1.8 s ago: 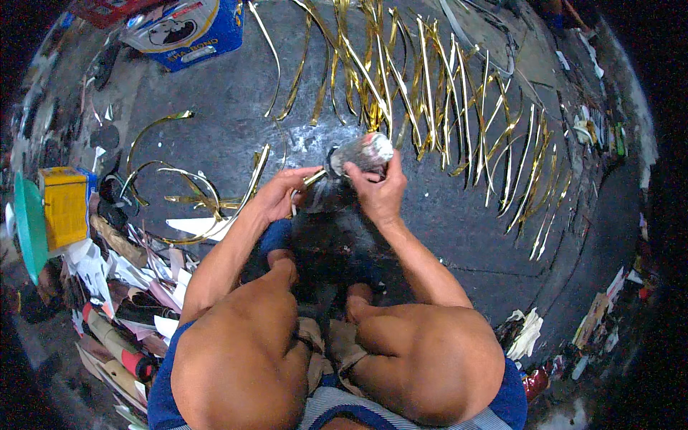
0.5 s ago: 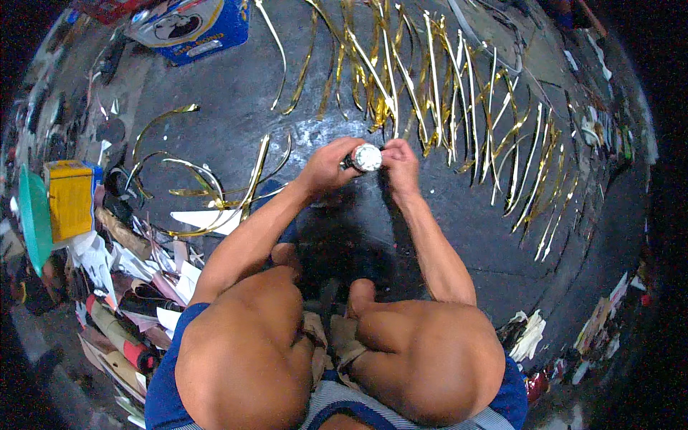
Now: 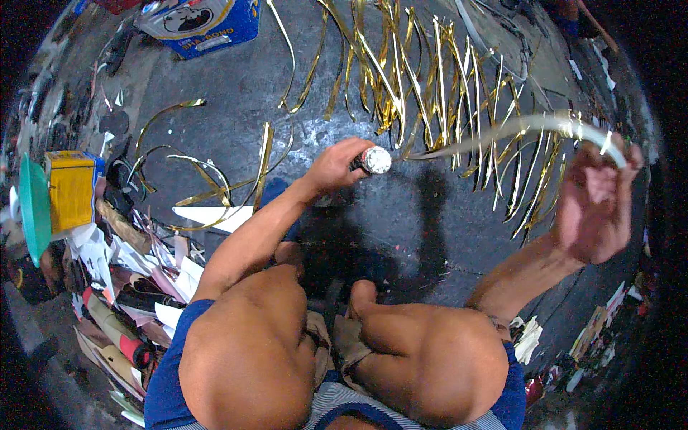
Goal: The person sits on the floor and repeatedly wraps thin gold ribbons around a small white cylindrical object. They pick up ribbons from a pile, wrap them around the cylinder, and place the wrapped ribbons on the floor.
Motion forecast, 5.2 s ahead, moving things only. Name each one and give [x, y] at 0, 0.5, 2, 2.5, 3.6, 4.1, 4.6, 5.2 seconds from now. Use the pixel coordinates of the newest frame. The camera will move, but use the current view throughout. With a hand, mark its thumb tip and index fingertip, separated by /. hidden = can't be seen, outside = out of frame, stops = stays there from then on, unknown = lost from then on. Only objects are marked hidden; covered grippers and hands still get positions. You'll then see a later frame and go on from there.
small white-topped cylindrical bottle: [373, 161] [364, 164] [387, 158] [371, 155] [361, 158] [364, 160] [356, 161] [364, 156]
thin gold ribbon: [263, 161] [263, 161] [337, 187] [342, 165] [451, 156] [473, 103] [483, 72] hidden
thin gold ribbon: hidden hidden [261, 164] [261, 164] [261, 164] [261, 164] [264, 148] [322, 146]
left hand: [369, 172]/[374, 148] [293, 128]/[280, 118] [323, 196]/[342, 179] [335, 162]/[333, 164] [355, 169]/[360, 145] [351, 174]/[352, 141] [262, 162]/[253, 156] [305, 162]/[298, 164]

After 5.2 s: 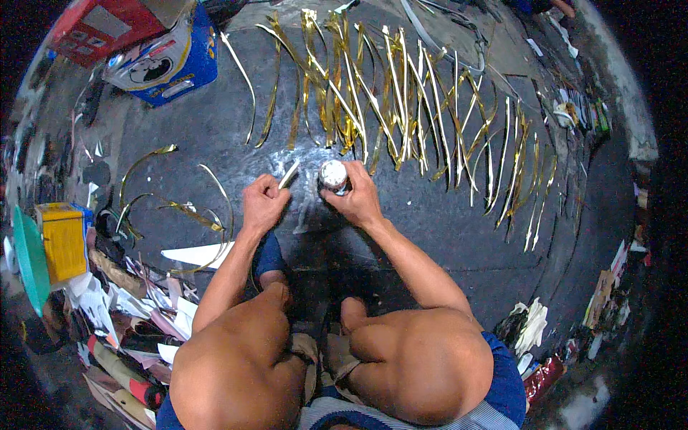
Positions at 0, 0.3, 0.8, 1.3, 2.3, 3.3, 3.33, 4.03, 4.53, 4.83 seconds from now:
small white-topped cylindrical bottle: [333, 176] [375, 154] [378, 170] [332, 179] [330, 179] [330, 185] [330, 185] [345, 161] [381, 167] [341, 174]
thin gold ribbon: [288, 175] [300, 182] [320, 197] [309, 186] [403, 174] [395, 34] [372, 39] hidden hidden hidden
thin gold ribbon: [226, 197] [226, 197] [226, 197] [226, 197] [226, 197] [206, 184] [212, 181] [295, 187] [319, 191] [315, 189]
left hand: [277, 192]/[270, 195] [297, 195]/[296, 178] [305, 208]/[313, 197] [310, 188]/[313, 175] [328, 192]/[326, 168] [223, 188]/[209, 187] [223, 188]/[211, 187] [293, 199]/[299, 180] [301, 199]/[305, 194] [308, 187]/[309, 183]
right hand: [324, 192]/[337, 165] [357, 160]/[377, 149] [365, 175]/[387, 165] [324, 192]/[342, 165] [483, 165]/[487, 152] [435, 52]/[441, 56] [420, 71]/[430, 81] [331, 171]/[359, 147] [370, 171]/[400, 155] [329, 188]/[352, 158]

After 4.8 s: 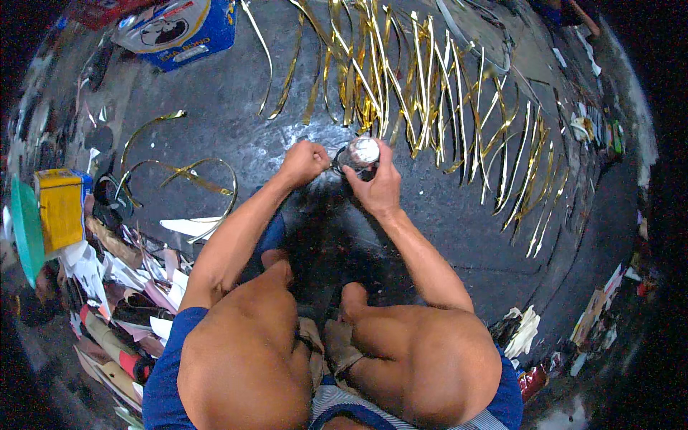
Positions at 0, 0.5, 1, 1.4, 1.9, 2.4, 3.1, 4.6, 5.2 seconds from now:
small white-topped cylindrical bottle: [360, 155] [360, 159] [353, 160] [347, 160] [345, 162] [345, 162] [378, 145] [352, 161] [360, 160]
thin gold ribbon: [331, 168] [276, 185] [268, 188] [438, 156] [503, 48] [521, 195] hidden hidden hidden
thin gold ribbon: [230, 170] [230, 170] [230, 170] [230, 170] [230, 170] [310, 156] [313, 166] [265, 190] [492, 146]
left hand: [324, 164]/[325, 161] [357, 176]/[360, 146] [346, 173]/[350, 147] [339, 175]/[345, 146] [312, 178]/[328, 141] [275, 163]/[271, 161] [315, 174]/[323, 160] [346, 175]/[352, 145] [343, 172]/[353, 148]
right hand: [347, 168]/[375, 140] [373, 168]/[382, 152] [365, 158]/[363, 160] [537, 168]/[531, 136] unknown

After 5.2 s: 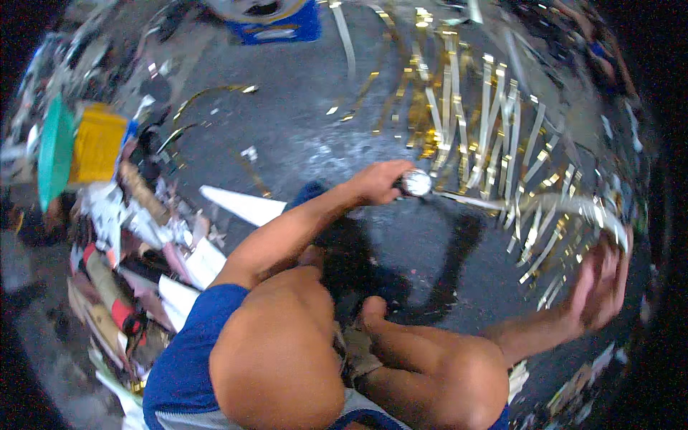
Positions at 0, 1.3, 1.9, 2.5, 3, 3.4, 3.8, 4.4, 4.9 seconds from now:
small white-topped cylindrical bottle: [415, 184] [401, 183] [421, 174] [425, 180] [403, 178] [408, 181] [415, 182] [402, 184] [402, 184]
thin gold ribbon: [245, 161] [393, 163] [392, 192] [397, 181] [318, 184] [459, 190] [520, 179] [576, 121] hidden
thin gold ribbon: [196, 97] [196, 97] [196, 97] [196, 97] [196, 97] [196, 97] [196, 97] [196, 97] [271, 105]
left hand: [398, 191]/[413, 171] [356, 170]/[343, 164] [372, 190]/[385, 184] [375, 182]/[378, 180] [398, 194]/[410, 164] [406, 192]/[415, 168] [408, 193]/[415, 169] [247, 88]/[248, 68] [267, 109]/[266, 102]
right hand: [619, 254]/[622, 222] [394, 195]/[417, 169] [410, 177]/[436, 169] [414, 184]/[441, 176] [410, 195]/[423, 180] [452, 190]/[463, 187] [625, 200]/[626, 187] [588, 188]/[587, 189] [440, 205]/[453, 189]

